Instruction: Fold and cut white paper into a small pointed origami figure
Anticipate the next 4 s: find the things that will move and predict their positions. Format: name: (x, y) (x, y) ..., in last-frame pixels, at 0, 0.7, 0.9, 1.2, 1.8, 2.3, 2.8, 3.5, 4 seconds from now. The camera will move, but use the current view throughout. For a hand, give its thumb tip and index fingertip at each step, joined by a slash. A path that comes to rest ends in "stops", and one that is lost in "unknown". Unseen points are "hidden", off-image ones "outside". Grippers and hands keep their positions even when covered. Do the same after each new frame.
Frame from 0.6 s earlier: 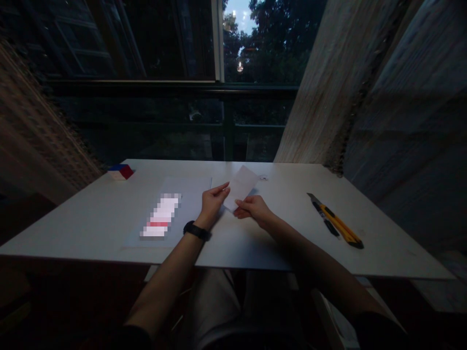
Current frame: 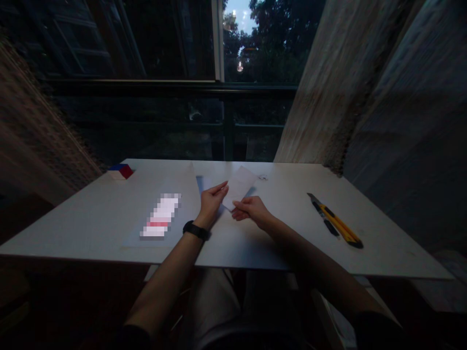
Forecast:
folded white paper: (238, 188) (238, 187) (237, 187) (238, 186) (238, 186) (238, 186) (240, 191) (241, 194) (238, 200)
left hand: (230, 188)/(227, 182) (229, 188)/(227, 182) (229, 187)/(227, 182) (229, 187)/(226, 181) (229, 188)/(226, 182) (229, 188)/(226, 181) (232, 191)/(229, 185) (236, 194)/(232, 185) (236, 193)/(236, 198)
right hand: (233, 203)/(234, 209) (231, 205)/(235, 209) (230, 206)/(234, 211) (230, 206)/(235, 211) (229, 212)/(234, 213) (231, 207)/(236, 209) (243, 195)/(248, 198) (253, 187)/(257, 191) (246, 190)/(248, 197)

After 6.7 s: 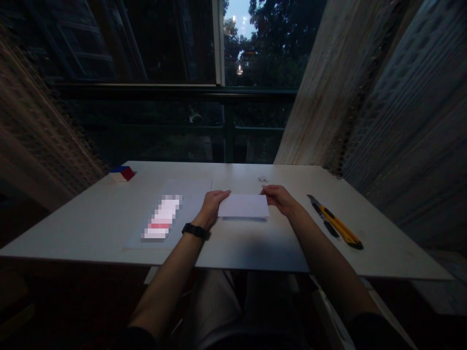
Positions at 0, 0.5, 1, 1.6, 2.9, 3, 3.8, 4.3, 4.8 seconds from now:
folded white paper: (243, 205) (244, 219) (245, 221) (244, 214) (248, 224) (248, 225) (239, 203) stops
left hand: (232, 192)/(229, 200) (242, 205)/(240, 208) (243, 209)/(240, 213) (240, 204)/(239, 207) (244, 208)/(241, 213) (245, 212)/(240, 217) (234, 194)/(233, 196) (236, 199)/(232, 194) (232, 192)/(232, 190)
right hand: (261, 189)/(261, 194) (248, 211)/(249, 213) (255, 212)/(252, 212) (261, 192)/(255, 196) (252, 206)/(257, 207) (249, 208)/(254, 208) (244, 199)/(242, 200) (246, 197)/(245, 197) (250, 200)/(245, 196)

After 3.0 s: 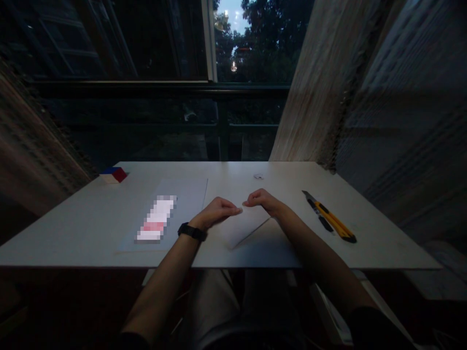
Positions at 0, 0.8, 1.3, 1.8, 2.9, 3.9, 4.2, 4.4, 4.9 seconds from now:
folded white paper: (244, 224) (235, 201) (238, 200) (235, 199) (241, 203) (240, 202) (240, 203) (242, 207) (243, 209)
left hand: (241, 210)/(236, 215) (230, 193)/(228, 195) (232, 198)/(228, 193) (227, 191)/(228, 189) (235, 198)/(232, 193) (235, 199)/(231, 192) (235, 198)/(232, 193) (236, 199)/(233, 195) (237, 202)/(235, 197)
right hand: (245, 206)/(250, 206) (240, 198)/(238, 199) (242, 196)/(241, 195) (245, 198)/(241, 194) (242, 194)/(243, 191) (242, 196)/(241, 191) (242, 195)/(241, 191) (240, 198)/(238, 194) (241, 200)/(238, 196)

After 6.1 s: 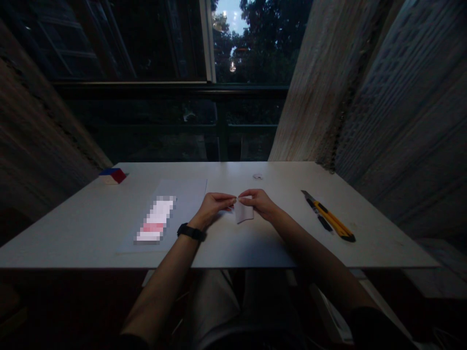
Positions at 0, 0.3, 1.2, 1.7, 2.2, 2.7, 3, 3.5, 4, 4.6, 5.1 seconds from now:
left hand: (236, 201)/(236, 199) (236, 199)/(235, 197) (236, 199)/(234, 195) (233, 197)/(232, 194) (231, 195)/(229, 192) (232, 195)/(229, 191) (234, 199)/(232, 194) (234, 202)/(233, 196) (234, 201)/(234, 195) (234, 199)/(232, 194) (234, 199)/(230, 193)

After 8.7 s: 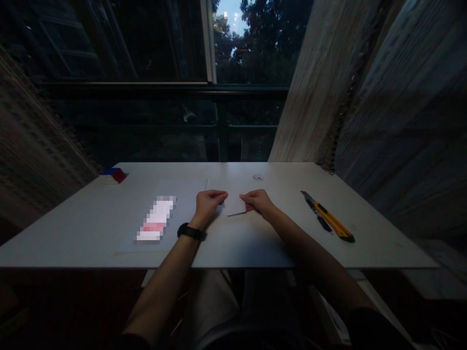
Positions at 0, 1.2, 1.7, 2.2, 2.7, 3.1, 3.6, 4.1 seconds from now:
folded white paper: (235, 204) (236, 204) (233, 211) (231, 222) (230, 214) (232, 218) (232, 217) (222, 206)
left hand: (229, 195)/(226, 194) (228, 195)/(225, 194) (230, 196)/(230, 202) (236, 204)/(231, 212) (233, 198)/(229, 206) (236, 201)/(230, 209) (236, 200)/(229, 208) (225, 190)/(221, 199)
right hand: (239, 196)/(243, 201) (238, 197)/(243, 204) (237, 205)/(243, 210) (236, 213)/(239, 217) (248, 207)/(251, 212) (236, 207)/(238, 211) (238, 208)/(237, 210) (248, 205)/(245, 207)

